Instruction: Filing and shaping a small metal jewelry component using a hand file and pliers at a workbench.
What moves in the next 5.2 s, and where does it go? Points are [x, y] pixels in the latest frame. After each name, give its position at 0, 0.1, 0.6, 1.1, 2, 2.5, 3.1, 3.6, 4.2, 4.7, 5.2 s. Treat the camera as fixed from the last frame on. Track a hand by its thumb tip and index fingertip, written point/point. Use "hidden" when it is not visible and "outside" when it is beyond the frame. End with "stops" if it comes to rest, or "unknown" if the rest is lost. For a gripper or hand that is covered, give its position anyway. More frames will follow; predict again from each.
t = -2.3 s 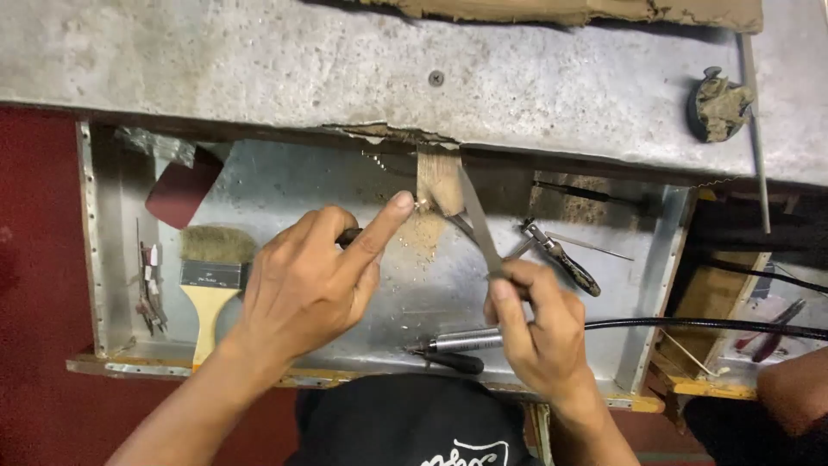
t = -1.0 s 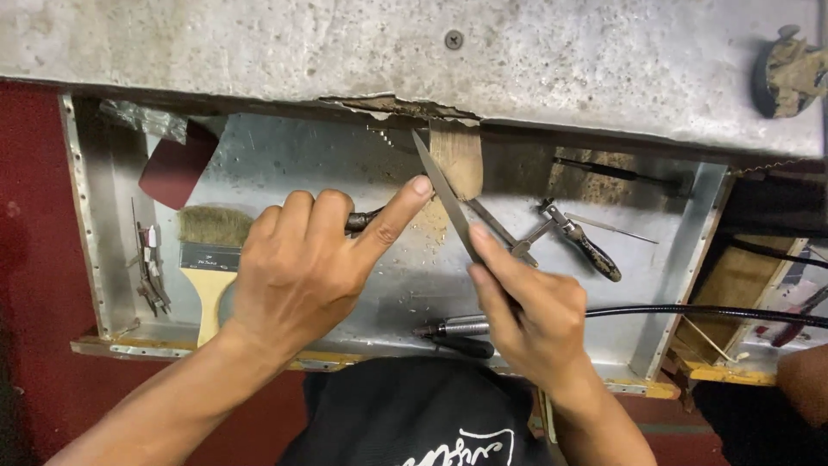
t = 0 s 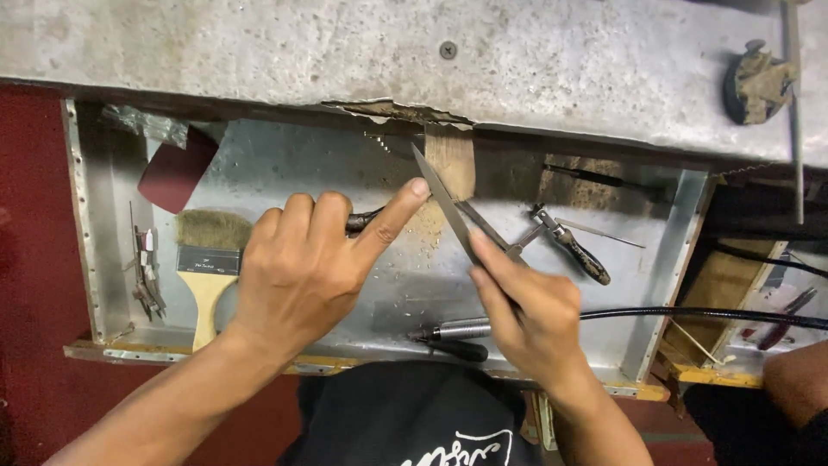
tapered steel hand file: [454, 220] [450, 210] [468, 239] [448, 210] [434, 199] [452, 225] [432, 197] [468, 241] [520, 221] [530, 277] [615, 271]
red-handled pliers: [362, 221] [362, 223] [363, 222] [362, 223] [362, 223] [362, 224] [362, 227] [362, 229] [389, 335] [395, 352] [419, 334]
small silver jewelry piece: hidden hidden [431, 194] [429, 196] hidden hidden hidden [429, 195] [458, 304] [472, 328] [497, 316]
left hand: [329, 214]/[421, 188] [327, 214]/[419, 189] [333, 215]/[422, 186] [331, 218]/[418, 185] [333, 217]/[420, 185] [334, 220]/[422, 188] [337, 220]/[420, 185] [335, 226]/[417, 179] [387, 351]/[445, 292] [394, 374]/[455, 318] [392, 343]/[453, 297]
right hand: [477, 270]/[480, 237] [473, 263]/[477, 229] [490, 286]/[494, 252] [475, 266]/[477, 234] [465, 269]/[462, 227] [486, 286]/[482, 252] [463, 265]/[462, 223] [489, 294]/[499, 259] [505, 310]/[481, 278] [469, 334]/[468, 313] [508, 317]/[493, 302]

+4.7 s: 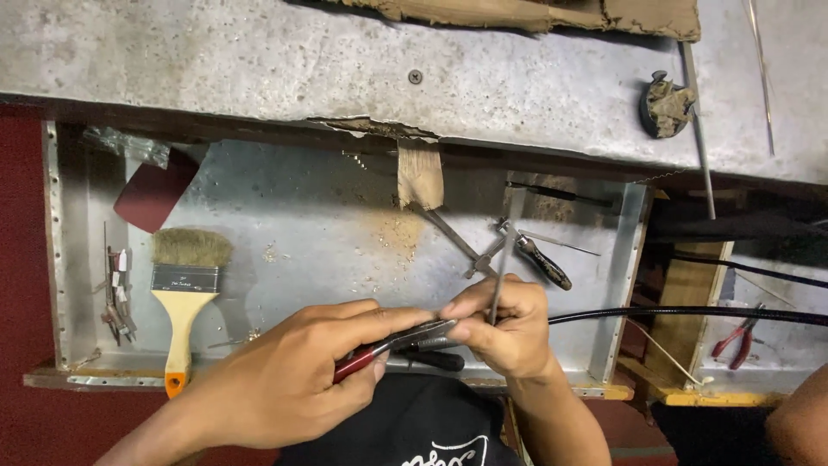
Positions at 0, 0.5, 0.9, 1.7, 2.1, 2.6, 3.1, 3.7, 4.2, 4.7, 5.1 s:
tapered steel hand file: [501, 274] [571, 262] [553, 271] [547, 282] [542, 275] [456, 238] [434, 240] [432, 238] [423, 220] [452, 218] [435, 237]
red-handled pliers: [382, 347] [404, 326] [408, 328] [396, 336] [398, 335] [339, 230] [343, 221] [346, 218] [345, 217] [337, 223] [331, 220]
small silver jewelry piece: [452, 322] [473, 309] [463, 312] [469, 344] [466, 341] [407, 208] hidden hidden hidden [402, 201] hidden
left hand: [381, 367]/[436, 313] [379, 338]/[433, 290] [381, 342]/[437, 295] [413, 342]/[450, 322] [414, 346]/[451, 323] [347, 245]/[390, 200] [348, 218]/[398, 198] [333, 207]/[399, 200] [317, 211]/[399, 195] [341, 240]/[388, 195] [315, 212]/[393, 190]
right hand: [449, 330]/[447, 311] [484, 309]/[469, 298] [471, 310]/[465, 299] [470, 344]/[461, 329] [471, 339]/[459, 328] [474, 288]/[463, 265] [460, 288]/[457, 253] [454, 280]/[456, 249] [442, 268]/[447, 237] [466, 271]/[472, 240] [452, 289]/[453, 252]

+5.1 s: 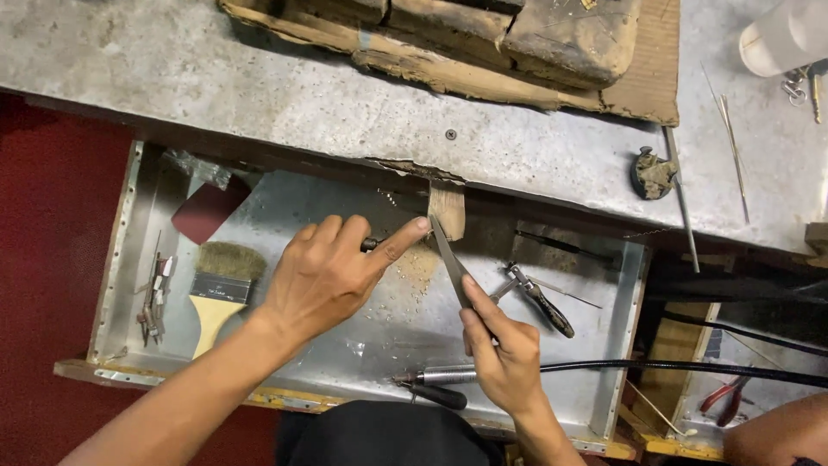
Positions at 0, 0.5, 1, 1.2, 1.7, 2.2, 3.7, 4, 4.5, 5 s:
tapered steel hand file: [454, 269] [443, 239] [453, 264] [445, 243] [448, 245] [453, 263] [454, 263] [454, 261] [445, 242] [442, 240]
right hand: [465, 317]/[470, 283] [456, 288]/[459, 259] [466, 309]/[470, 282] [457, 291]/[462, 263] [460, 290]/[465, 263] [463, 303]/[469, 277] [466, 302]/[473, 277] [466, 298]/[473, 276] [457, 282]/[466, 257] [455, 282]/[463, 257]

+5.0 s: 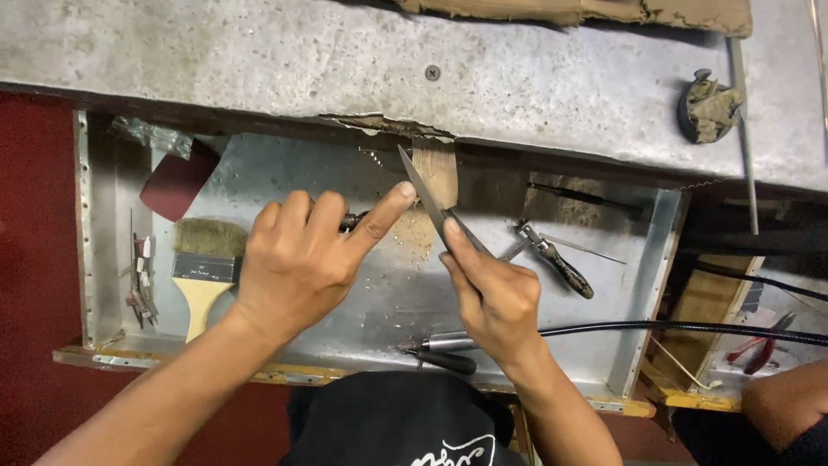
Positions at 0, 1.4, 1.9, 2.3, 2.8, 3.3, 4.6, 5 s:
tapered steel hand file: [431, 208] [423, 206] [436, 236] [448, 245] [434, 223] [433, 228] [502, 323] [548, 276]
red-handled pliers: [351, 221] [349, 216] [348, 219] [347, 215] [348, 218] [347, 219] [405, 388] [417, 351]
small silver jewelry piece: hidden hidden hidden [415, 203] [414, 203] hidden hidden [485, 321]
left hand: [322, 214]/[408, 188] [324, 206]/[407, 187] [320, 206]/[405, 188] [330, 201]/[407, 192] [316, 207]/[407, 187] [321, 206]/[402, 190] [400, 412]/[466, 348] [384, 367]/[437, 321]
right hand: [449, 255]/[455, 229] [439, 263]/[443, 228] [450, 283]/[456, 253] [461, 293]/[470, 263] [451, 270]/[456, 244] [450, 272]/[457, 249] [472, 353]/[471, 338] [502, 323]/[484, 309]

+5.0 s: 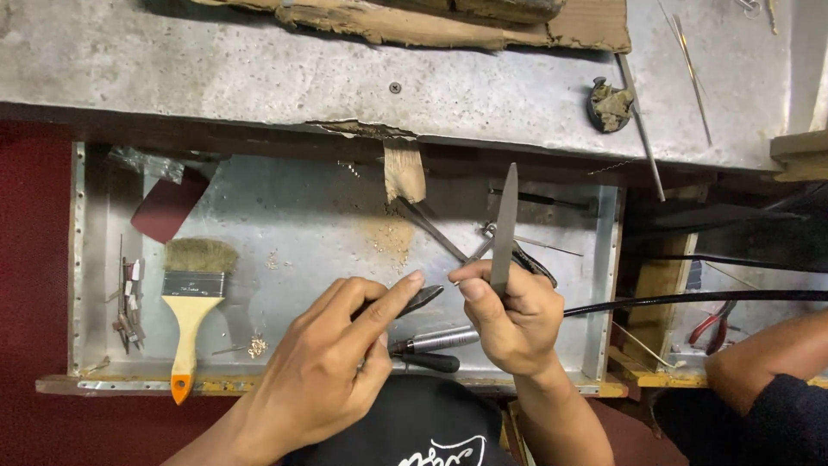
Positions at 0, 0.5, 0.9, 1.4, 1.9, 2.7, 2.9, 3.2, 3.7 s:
tapered steel hand file: [503, 239] [486, 241] [498, 240] [490, 235] [490, 239] [426, 222] [430, 237] [427, 237] [440, 262]
red-handled pliers: [401, 308] [411, 307] [415, 314] [415, 320] [414, 319] [389, 239] [389, 233] [392, 226] [411, 261]
small silver jewelry piece: [457, 283] [446, 284] [443, 292] [443, 293] [443, 292] [407, 205] [405, 205] [406, 202] [426, 242]
left hand: [373, 331]/[415, 276] [380, 338]/[419, 278] [386, 352]/[423, 280] [383, 362]/[427, 284] [380, 356]/[428, 285] [381, 255]/[400, 199] [380, 255]/[399, 198] [380, 256]/[398, 200] [400, 285]/[420, 232]
right hand: [470, 281]/[455, 276] [458, 282]/[442, 277] [450, 292]/[446, 280] [450, 291]/[439, 289] [453, 289]/[444, 283] [430, 266]/[437, 230] [433, 276]/[439, 241] [431, 269]/[436, 236] [442, 283]/[445, 246]

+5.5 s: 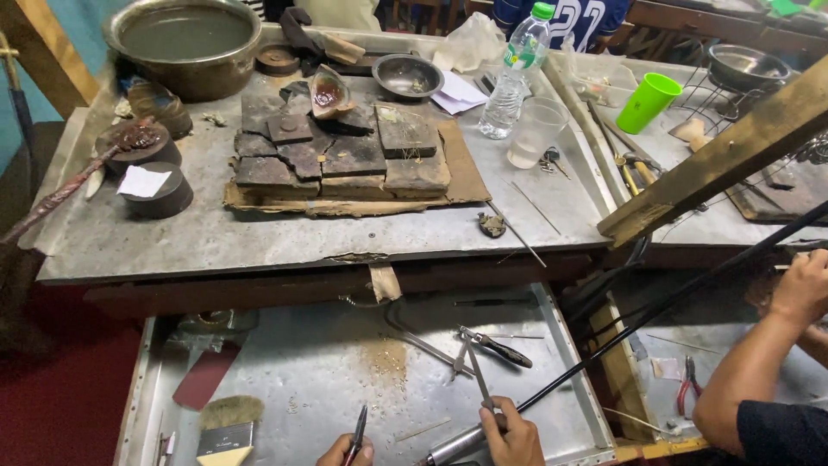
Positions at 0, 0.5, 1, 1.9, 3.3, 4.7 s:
tapered steel hand file: [480, 382] [486, 399] [449, 339] [453, 336] [412, 326] [418, 330]
red-handled pliers: hidden hidden [393, 416] [398, 386] [348, 318] [353, 312]
small silver jewelry piece: hidden hidden [407, 391] [422, 361] [383, 296] hidden
right hand: [485, 412]/[484, 409] [483, 418]/[485, 425] [451, 376]/[454, 372] [425, 355]/[423, 352] [438, 364]/[433, 338] [444, 364]/[435, 341]

